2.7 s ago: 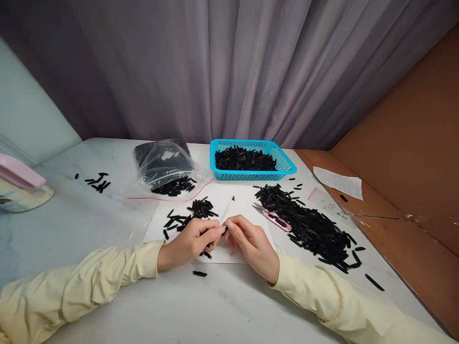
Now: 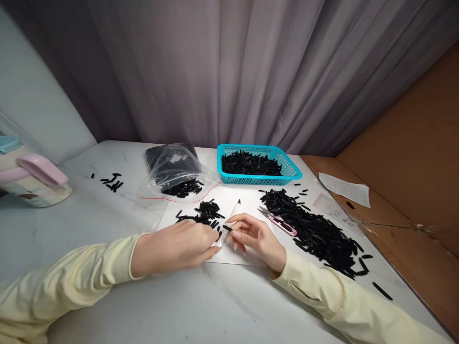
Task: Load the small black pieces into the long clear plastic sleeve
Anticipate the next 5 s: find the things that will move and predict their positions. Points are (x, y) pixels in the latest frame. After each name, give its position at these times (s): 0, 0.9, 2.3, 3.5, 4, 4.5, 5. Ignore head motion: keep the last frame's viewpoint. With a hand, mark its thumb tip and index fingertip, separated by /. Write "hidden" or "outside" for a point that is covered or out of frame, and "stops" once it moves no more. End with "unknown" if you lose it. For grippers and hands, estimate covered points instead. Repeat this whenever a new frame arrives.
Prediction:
small black piece: (227, 227) (235, 237) (233, 231) hidden hidden hidden hidden
left hand: (216, 246)/(200, 254) (229, 238)/(230, 242) (225, 234)/(235, 233) (220, 202)/(213, 221) (226, 224)/(233, 224) (224, 227)/(234, 223) (224, 228)/(236, 223)
right hand: (232, 231)/(228, 224) (242, 242)/(244, 230) (240, 231)/(238, 225) (213, 222)/(209, 226) (238, 225)/(236, 225) (239, 222)/(237, 224) (239, 221)/(236, 227)

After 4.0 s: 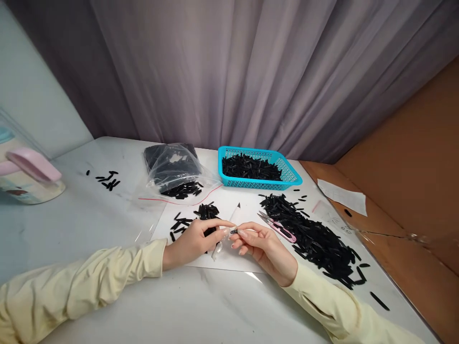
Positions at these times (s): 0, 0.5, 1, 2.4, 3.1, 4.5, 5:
handful of small black pieces: (209, 231) (209, 236) (209, 237) (209, 238) (203, 220) (209, 222) (211, 232)
left hand: (227, 230)/(234, 229) (226, 233)/(235, 229) (225, 234)/(238, 229) (224, 234)/(236, 226) (215, 216)/(224, 213) (233, 219)/(250, 209) (231, 223)/(252, 213)
right hand: (240, 231)/(238, 231) (242, 228)/(239, 231) (242, 227)/(238, 233) (238, 239)/(237, 220) (223, 209)/(228, 208) (252, 208)/(256, 236) (253, 203)/(240, 215)

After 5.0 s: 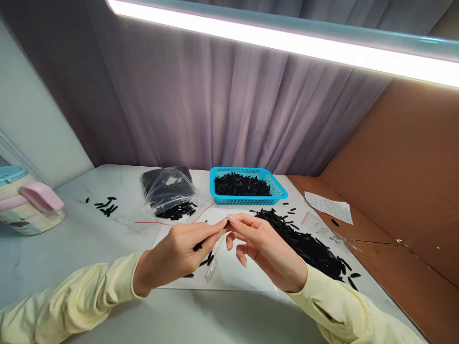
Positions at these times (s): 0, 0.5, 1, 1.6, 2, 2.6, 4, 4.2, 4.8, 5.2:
handful of small black pieces: (198, 246) (196, 231) (194, 238) (192, 242) (193, 224) (197, 226) (192, 221) hidden hidden hidden
small black piece: (227, 224) (225, 235) (223, 227) (225, 228) (231, 206) hidden hidden hidden hidden hidden
small black piece: hidden hidden hidden hidden hidden hidden (215, 204) (218, 209) (211, 218) (211, 219)
left hand: (216, 236)/(232, 226) (219, 231)/(225, 220) (214, 230)/(229, 222) (215, 232)/(229, 225) (216, 218)/(224, 210) (212, 206)/(220, 203) (213, 210)/(195, 232) (206, 198)/(185, 225) (212, 207)/(194, 235) (210, 212)/(193, 238)
right hand: (230, 217)/(221, 228) (224, 228)/(220, 235) (226, 229)/(229, 211) (230, 230)/(231, 212) (237, 205)/(242, 196) (201, 228)/(201, 224) (219, 201)/(217, 206) (217, 205)/(219, 207) (210, 222)/(206, 215) (209, 227)/(209, 219)

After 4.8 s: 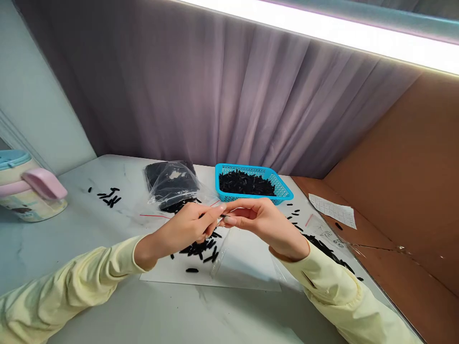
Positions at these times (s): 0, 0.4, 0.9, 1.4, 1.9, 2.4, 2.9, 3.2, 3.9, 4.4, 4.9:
handful of small black pieces: hidden hidden (199, 221) (200, 218) (202, 226) (200, 222) (200, 228) (201, 228) (204, 231) stops
left hand: (224, 205)/(205, 232) (223, 210)/(205, 236) (220, 211)/(203, 236) (221, 207)/(205, 232) (221, 203)/(224, 223) (218, 202)/(212, 218) (223, 202)/(207, 221) (224, 209)/(205, 231) (223, 208)/(208, 230) (222, 207)/(209, 224) (222, 208)/(209, 224)
right hand: (223, 220)/(218, 213) (224, 226)/(222, 217) (229, 215)/(228, 231) (230, 215)/(227, 225) (248, 190)/(242, 185) (203, 276)/(203, 259) (208, 230)/(217, 238) (228, 216)/(225, 218) (226, 218)/(226, 215) (227, 217)/(225, 217) (230, 214)/(226, 217)

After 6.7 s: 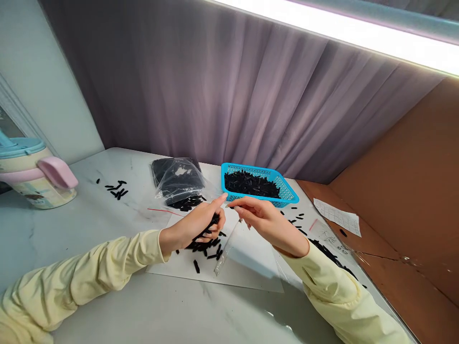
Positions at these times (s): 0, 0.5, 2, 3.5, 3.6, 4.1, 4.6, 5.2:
handful of small black pieces: (209, 226) (211, 229) (216, 220) (211, 234) (212, 234) (210, 229) (211, 224) (213, 216)
small black piece: hidden hidden hidden hidden hidden (227, 214) (233, 208) (239, 216)
left hand: (230, 195)/(218, 227) (232, 204)/(220, 224) (235, 200)/(222, 224) (228, 214)/(220, 227) (228, 215)/(222, 230) (227, 210)/(222, 221) (232, 203)/(222, 211) (234, 217)/(241, 214)
right hand: (236, 207)/(227, 209) (233, 207)/(231, 183) (241, 199)/(237, 224) (218, 234)/(220, 242) (214, 240)/(218, 246) (226, 215)/(234, 215) (238, 212)/(231, 209) (241, 220)/(240, 198)

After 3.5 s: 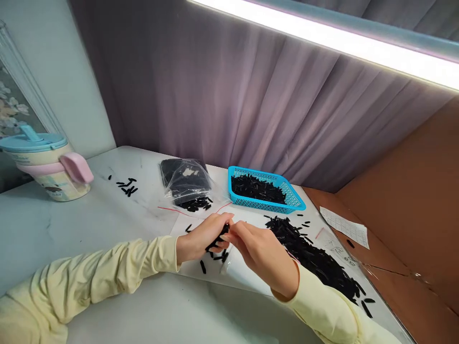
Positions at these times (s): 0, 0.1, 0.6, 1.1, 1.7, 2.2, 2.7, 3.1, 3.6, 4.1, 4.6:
handful of small black pieces: (219, 235) (220, 236) (218, 231) (220, 225) (223, 218) (223, 221) (220, 218) (219, 217) (220, 212) (227, 225) (228, 230)
small black piece: hidden hidden (237, 217) (243, 211) (249, 220) (249, 215) (251, 212) (249, 214) (257, 195) hidden hidden
left hand: (237, 217)/(229, 229) (237, 218)/(231, 232) (236, 213)/(230, 223) (241, 207)/(231, 214) (244, 221)/(250, 217) (242, 219)/(254, 213) (243, 217)/(251, 208) (242, 217)/(251, 209) (245, 213)/(248, 199) (241, 228)/(240, 193) (240, 237)/(245, 204)
right hand: (228, 236)/(229, 244) (223, 241)/(226, 248) (237, 218)/(243, 218) (248, 216)/(240, 212) (251, 224)/(251, 202) (257, 215)/(251, 206) (262, 211)/(256, 208) (260, 214)/(256, 208) (263, 194)/(264, 191) (238, 216)/(240, 227) (239, 228)/(234, 233)

